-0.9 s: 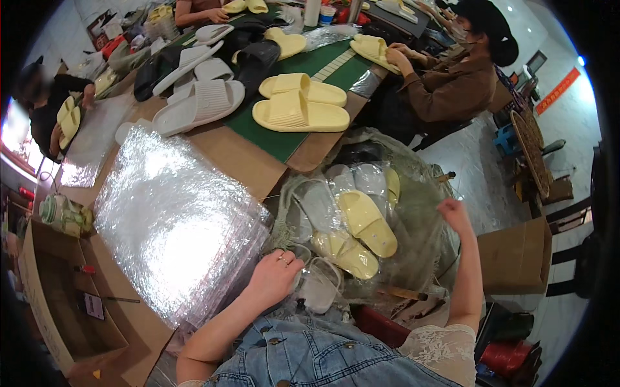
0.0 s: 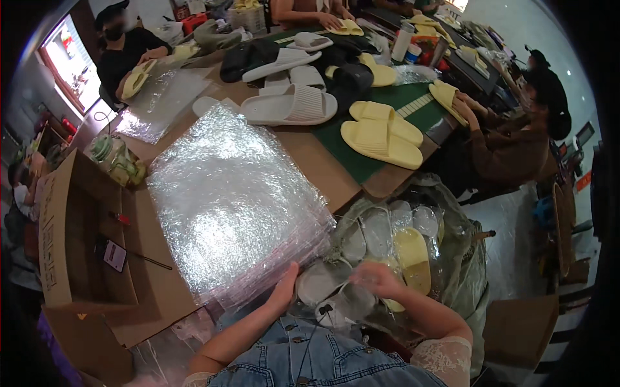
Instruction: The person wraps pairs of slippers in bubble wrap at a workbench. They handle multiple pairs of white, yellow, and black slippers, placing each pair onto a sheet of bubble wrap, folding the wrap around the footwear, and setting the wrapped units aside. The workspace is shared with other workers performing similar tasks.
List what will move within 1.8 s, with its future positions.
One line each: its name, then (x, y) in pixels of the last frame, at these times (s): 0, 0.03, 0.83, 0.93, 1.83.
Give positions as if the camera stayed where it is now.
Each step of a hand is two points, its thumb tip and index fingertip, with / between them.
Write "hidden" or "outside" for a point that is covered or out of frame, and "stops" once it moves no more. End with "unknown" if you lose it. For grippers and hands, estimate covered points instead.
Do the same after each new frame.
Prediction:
pair of white slippers in clear wrap: (336, 293) (338, 292) (422, 267) stops
pair of yellow slippers: (383, 134) (383, 134) (383, 134) (383, 134) (220, 184)
left hand: (291, 264)/(310, 268) (293, 266)/(312, 270) (254, 245)/(234, 216) (255, 246)/(235, 215) (273, 291)/(275, 287)
right hand: (353, 288)/(351, 284) (362, 285)/(360, 281) (409, 188)/(411, 173) (397, 155)/(400, 141) (239, 202)/(240, 181)

